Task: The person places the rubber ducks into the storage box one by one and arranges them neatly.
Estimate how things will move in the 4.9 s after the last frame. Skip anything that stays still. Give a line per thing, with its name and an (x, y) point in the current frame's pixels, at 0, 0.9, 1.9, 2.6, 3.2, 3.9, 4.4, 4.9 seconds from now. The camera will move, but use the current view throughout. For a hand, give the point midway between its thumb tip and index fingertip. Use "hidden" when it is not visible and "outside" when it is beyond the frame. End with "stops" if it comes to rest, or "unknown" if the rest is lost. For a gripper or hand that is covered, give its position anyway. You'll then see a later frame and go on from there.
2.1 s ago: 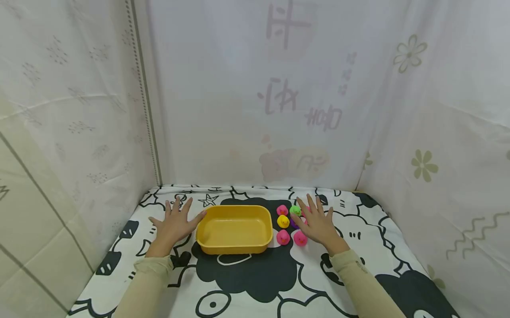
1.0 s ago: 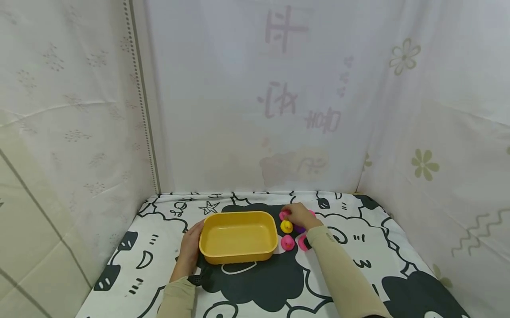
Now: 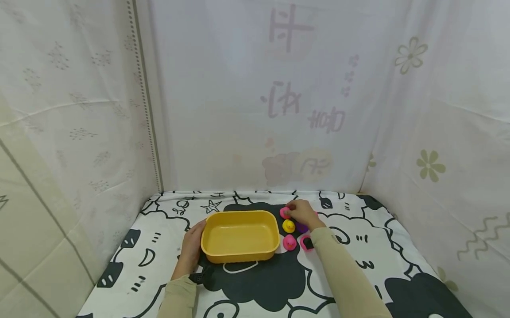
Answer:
pink rubber duck: (284, 213) (268, 204) (241, 215) (233, 227) (232, 230) (225, 230) (223, 230) (221, 231)
right hand: (279, 211) (263, 201) (234, 215) (223, 224) (224, 229) (218, 229) stops

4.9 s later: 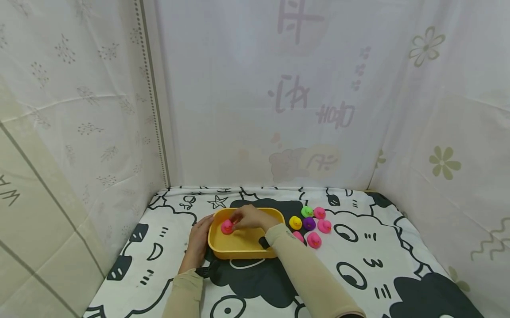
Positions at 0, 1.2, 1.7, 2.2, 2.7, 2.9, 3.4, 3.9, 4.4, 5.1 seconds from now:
green rubber duck: (307, 211) (307, 211) (307, 211) (307, 212) (307, 211) (307, 212) (306, 211) (306, 210) (302, 208) (298, 205)
right hand: (224, 226) (271, 214) (299, 207) (299, 211) (302, 211) (303, 210) (303, 210) (303, 208) (299, 206) (295, 203)

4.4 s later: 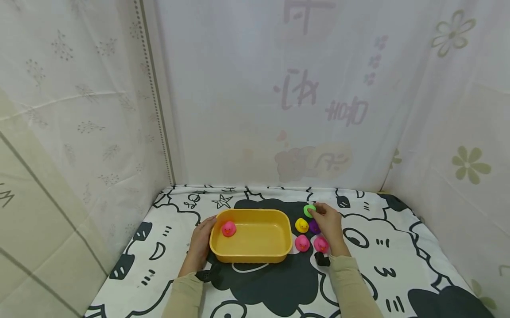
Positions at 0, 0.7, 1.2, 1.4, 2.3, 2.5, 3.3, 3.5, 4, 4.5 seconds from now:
green rubber duck: (309, 210) (304, 208) (300, 209) (297, 210) (257, 219) (251, 221) (246, 227) (245, 229) stops
right hand: (306, 208) (301, 206) (297, 206) (293, 207) (251, 217) (244, 219) (235, 225) (234, 227) stops

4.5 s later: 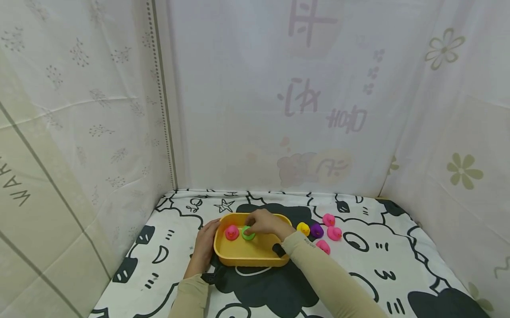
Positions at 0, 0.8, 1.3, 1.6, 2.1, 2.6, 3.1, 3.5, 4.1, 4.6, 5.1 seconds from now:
right hand: (238, 231) (238, 226) (242, 222) (246, 220) (253, 216) (264, 214) (285, 210) (304, 209) (317, 207) (325, 211) (324, 217)

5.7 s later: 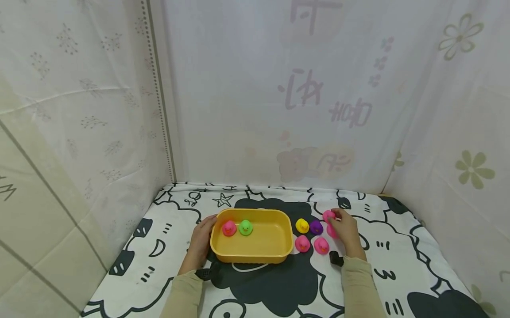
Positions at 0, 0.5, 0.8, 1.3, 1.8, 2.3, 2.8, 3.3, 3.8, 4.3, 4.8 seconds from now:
pink rubber duck: (328, 216) (328, 215) (328, 212) (325, 211) (320, 209) (307, 210) (290, 209) (275, 213) (264, 217) (260, 223) (257, 223)
right hand: (326, 215) (325, 213) (325, 210) (322, 209) (317, 207) (302, 208) (285, 207) (269, 212) (257, 217) (253, 222) (249, 222)

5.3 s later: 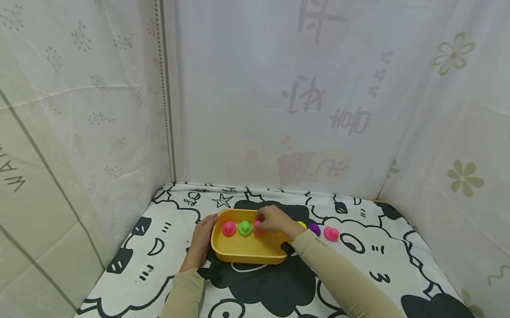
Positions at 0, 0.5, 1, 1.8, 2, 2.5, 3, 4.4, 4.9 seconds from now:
right hand: (249, 228) (251, 228) (250, 228) (251, 223) (253, 221) (260, 221) (276, 214) (326, 220) (326, 228)

